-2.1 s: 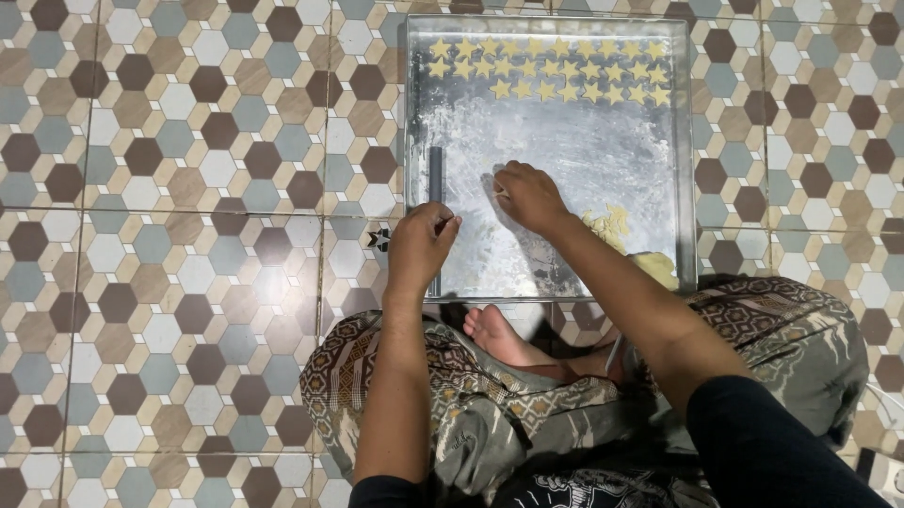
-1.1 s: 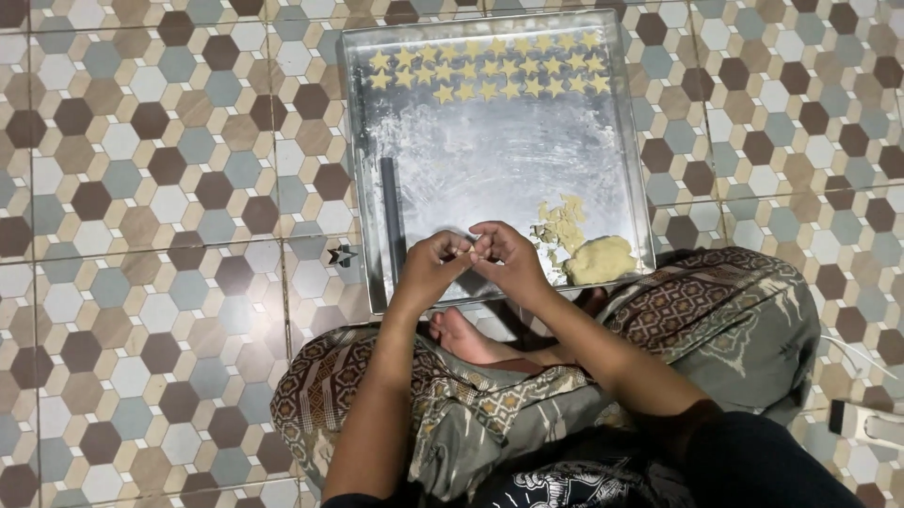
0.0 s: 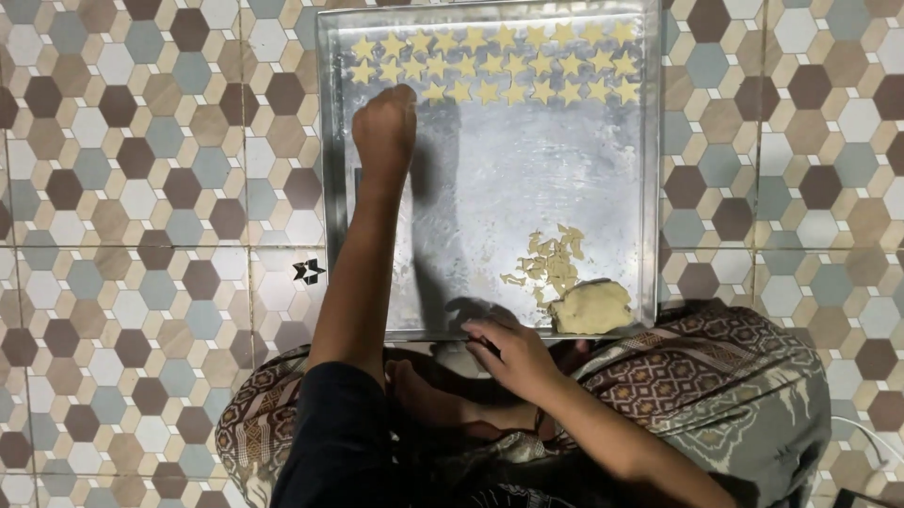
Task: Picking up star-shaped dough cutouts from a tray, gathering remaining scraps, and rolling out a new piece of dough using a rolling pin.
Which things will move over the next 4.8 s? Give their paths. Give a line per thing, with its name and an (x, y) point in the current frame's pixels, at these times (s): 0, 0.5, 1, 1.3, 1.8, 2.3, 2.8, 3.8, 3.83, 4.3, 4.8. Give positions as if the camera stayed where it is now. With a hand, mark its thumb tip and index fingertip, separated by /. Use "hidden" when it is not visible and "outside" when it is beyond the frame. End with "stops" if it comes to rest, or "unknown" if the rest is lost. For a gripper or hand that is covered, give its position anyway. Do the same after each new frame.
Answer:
star-shaped dough cutout: (419, 150) (409, 110) stops
bunch of dough scraps: (549, 261) (549, 261) (549, 261) (549, 261) (549, 261) (549, 261) (549, 261) (564, 268) (563, 269) (557, 273) (517, 230)
small thin metal blade: (477, 339) hidden hidden hidden hidden hidden hidden hidden hidden hidden (582, 252)
left hand: (407, 103)/(407, 102) (406, 139)/(395, 116) (407, 116)/(395, 115) (407, 115)/(397, 113) (408, 117)/(397, 114) (411, 122)/(396, 107) (502, 305)/(516, 242) (553, 287)/(582, 256) (555, 287)/(580, 259) (556, 274)/(557, 271) (532, 211)/(528, 221)
right hand: (472, 348)/(466, 327) (468, 339)/(460, 325) (466, 347)/(462, 324) (462, 352)/(455, 325) (464, 355)/(455, 330) (464, 355)/(457, 332) (632, 264)/(626, 250) (640, 261)/(639, 249) (640, 261)/(639, 249) (645, 259)/(643, 248) (585, 262)/(583, 244)

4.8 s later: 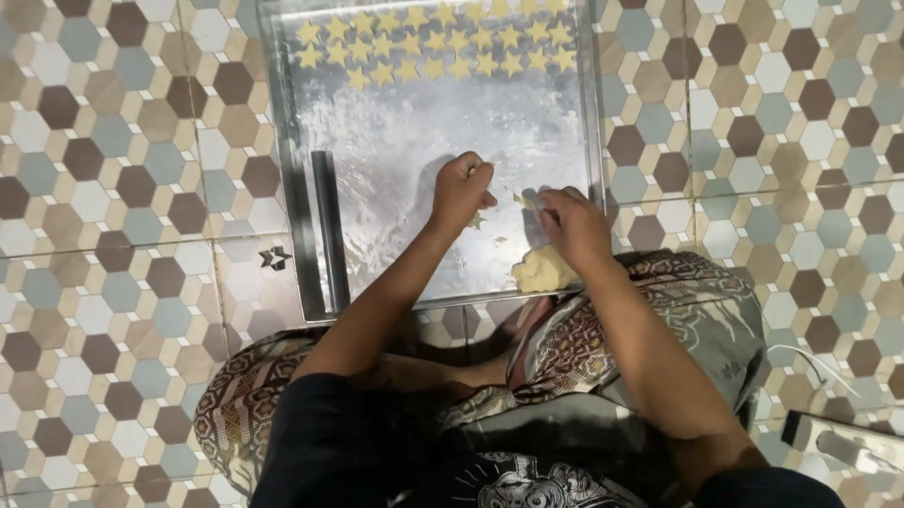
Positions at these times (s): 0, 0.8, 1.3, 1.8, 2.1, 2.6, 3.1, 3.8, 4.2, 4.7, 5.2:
bunch of dough scraps: (476, 190) (467, 206) (474, 211) (482, 218) (487, 221) (483, 222) (481, 222) (442, 228) (486, 247) (485, 246) (438, 250)
small thin metal blade: (538, 206) (521, 206) (523, 196) (550, 200) (518, 234) hidden hidden hidden hidden hidden hidden
left hand: (489, 170)/(487, 180) (469, 188)/(462, 196) (513, 212)/(487, 202) (484, 183)/(475, 198) (480, 183)/(479, 201) (472, 203)/(481, 210) (473, 203)/(476, 213) (419, 182)/(431, 214) (489, 215)/(489, 221) (493, 203)/(488, 217) (447, 224)/(442, 216)
right hand: (542, 215)/(539, 198) (533, 209)/(528, 208) (542, 203)/(535, 201) (552, 212)/(546, 208) (523, 233)/(518, 232) (484, 253)/(481, 250) (480, 254)/(484, 249) (511, 243)/(510, 248) (513, 224)/(515, 219) (497, 232)/(512, 231) (466, 157)/(466, 146)

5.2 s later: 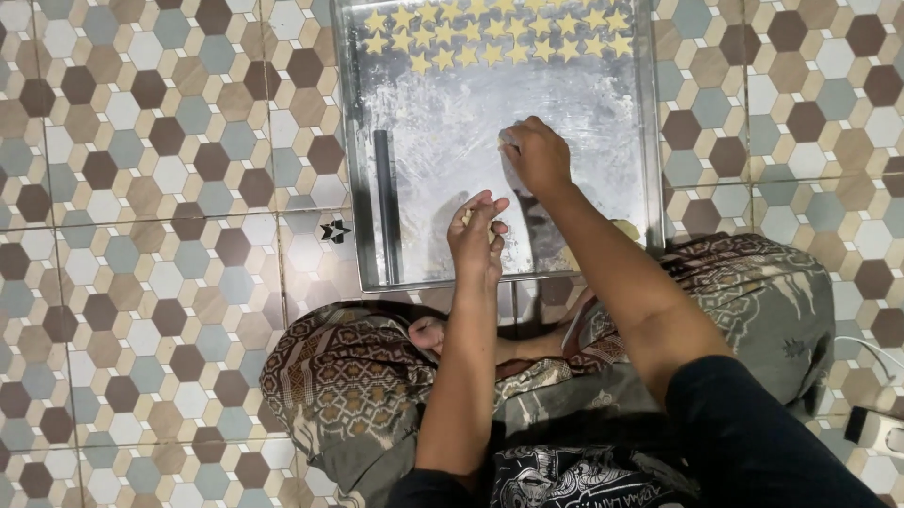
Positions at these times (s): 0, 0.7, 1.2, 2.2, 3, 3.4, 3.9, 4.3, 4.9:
bunch of dough scraps: (483, 224) (510, 233) hidden hidden hidden hidden hidden hidden hidden
left hand: (491, 201)/(486, 196) (493, 195)/(515, 222) (501, 211)/(509, 206) (489, 199)/(546, 205) (498, 193)/(508, 208) (508, 205)/(518, 225) (504, 210)/(559, 223) (491, 197)/(513, 194) (509, 203)/(543, 211)
right hand: (508, 145)/(508, 135) (523, 252)/(522, 252) (491, 272)/(502, 233) (496, 236)/(516, 249) (485, 260)/(507, 197) (496, 252)/(509, 197) (573, 203)/(559, 234) (485, 266)/(495, 220) (514, 246)/(527, 202)

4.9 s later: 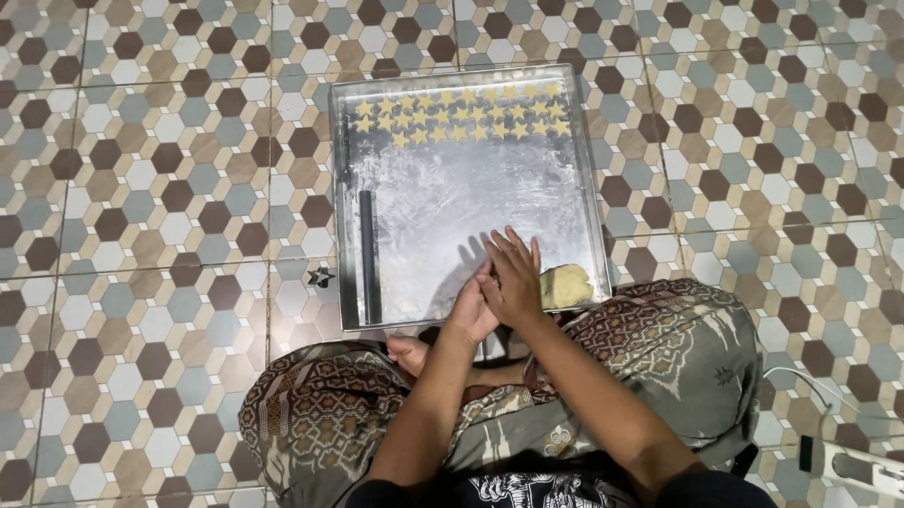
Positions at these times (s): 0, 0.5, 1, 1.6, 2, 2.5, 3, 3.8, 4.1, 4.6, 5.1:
bunch of dough scraps: hidden hidden hidden (404, 320) (337, 303) (352, 309) (422, 311) (426, 313) (433, 306) (490, 295) (536, 272)
left hand: (469, 245)/(500, 253) (461, 258)/(511, 260) (479, 256)/(491, 271) (399, 297)/(402, 296) (322, 277)/(331, 282) (344, 288)/(350, 291) (404, 281)/(421, 303) (416, 284)/(426, 300) (425, 273)/(434, 295) (471, 265)/(494, 274) (467, 257)/(523, 269)
right hand: (473, 274)/(483, 238) (474, 285)/(486, 290) (466, 303)/(484, 255) (521, 411)/(495, 383) (501, 340)/(508, 339) (484, 351)/(476, 346) (492, 341)/(480, 333) (483, 329)/(475, 322) (486, 324)/(480, 317) (481, 317)/(489, 273) (504, 262)/(524, 287)

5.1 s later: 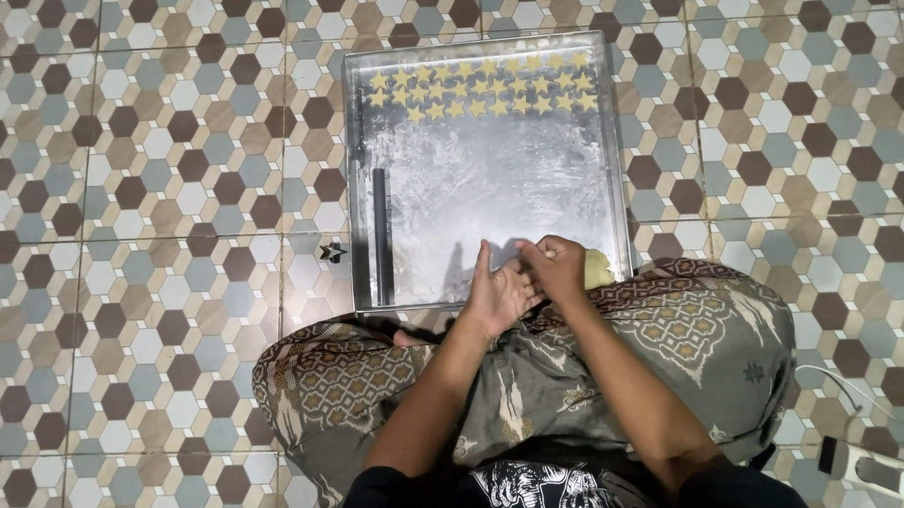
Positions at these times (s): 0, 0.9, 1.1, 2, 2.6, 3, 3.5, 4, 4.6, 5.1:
bunch of dough scraps: (549, 255) (472, 258) (450, 265) (484, 290) hidden hidden hidden hidden (498, 269) (535, 257)
left hand: (481, 237)/(537, 252) (464, 225)/(474, 230) (437, 229)/(454, 232) (487, 269)/(483, 248) (461, 247)/(505, 237) (489, 243)/(497, 260) (472, 226)/(528, 253) (471, 236)/(487, 232) (450, 233)/(503, 227) (519, 242)/(529, 244)
right hand: (517, 244)/(537, 269) (495, 286)/(504, 249) (497, 371)/(493, 348) (520, 311)/(522, 282) (470, 256)/(491, 276) (464, 290)/(484, 235) (513, 237)/(533, 252) (464, 288)/(472, 242) (490, 286)/(502, 244) (533, 254)/(528, 249)

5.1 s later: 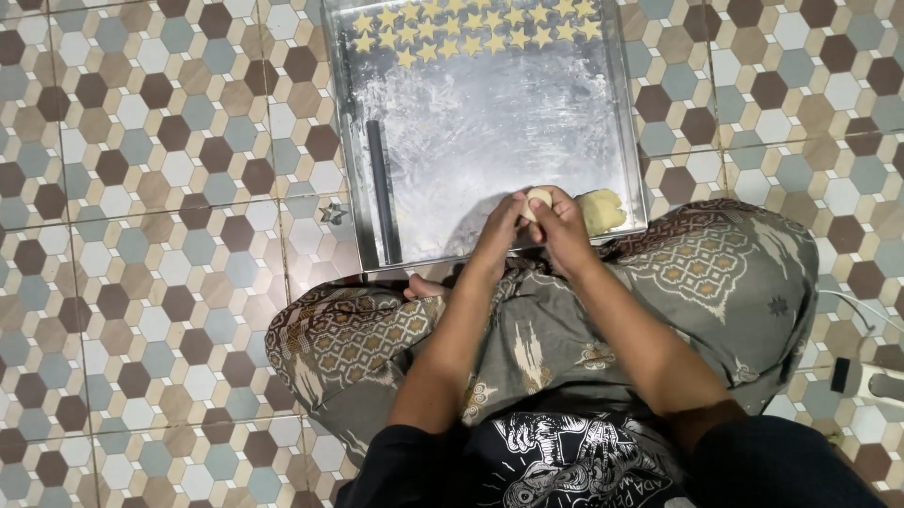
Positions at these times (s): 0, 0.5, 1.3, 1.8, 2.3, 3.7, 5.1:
bunch of dough scraps: (537, 203) (532, 206) (478, 224) hidden hidden hidden (471, 229)
left hand: (519, 187)/(530, 190) (517, 196)/(533, 189) (460, 183)/(473, 222) (476, 196)/(521, 204) (476, 192)/(535, 201) (464, 207)/(510, 214) (437, 192)/(469, 221)
right hand: (535, 200)/(529, 195) (542, 190)/(530, 195) (534, 201)/(518, 184) (494, 217)/(494, 203) (483, 211)/(502, 242) (501, 212)/(500, 211) (490, 228)/(503, 183)

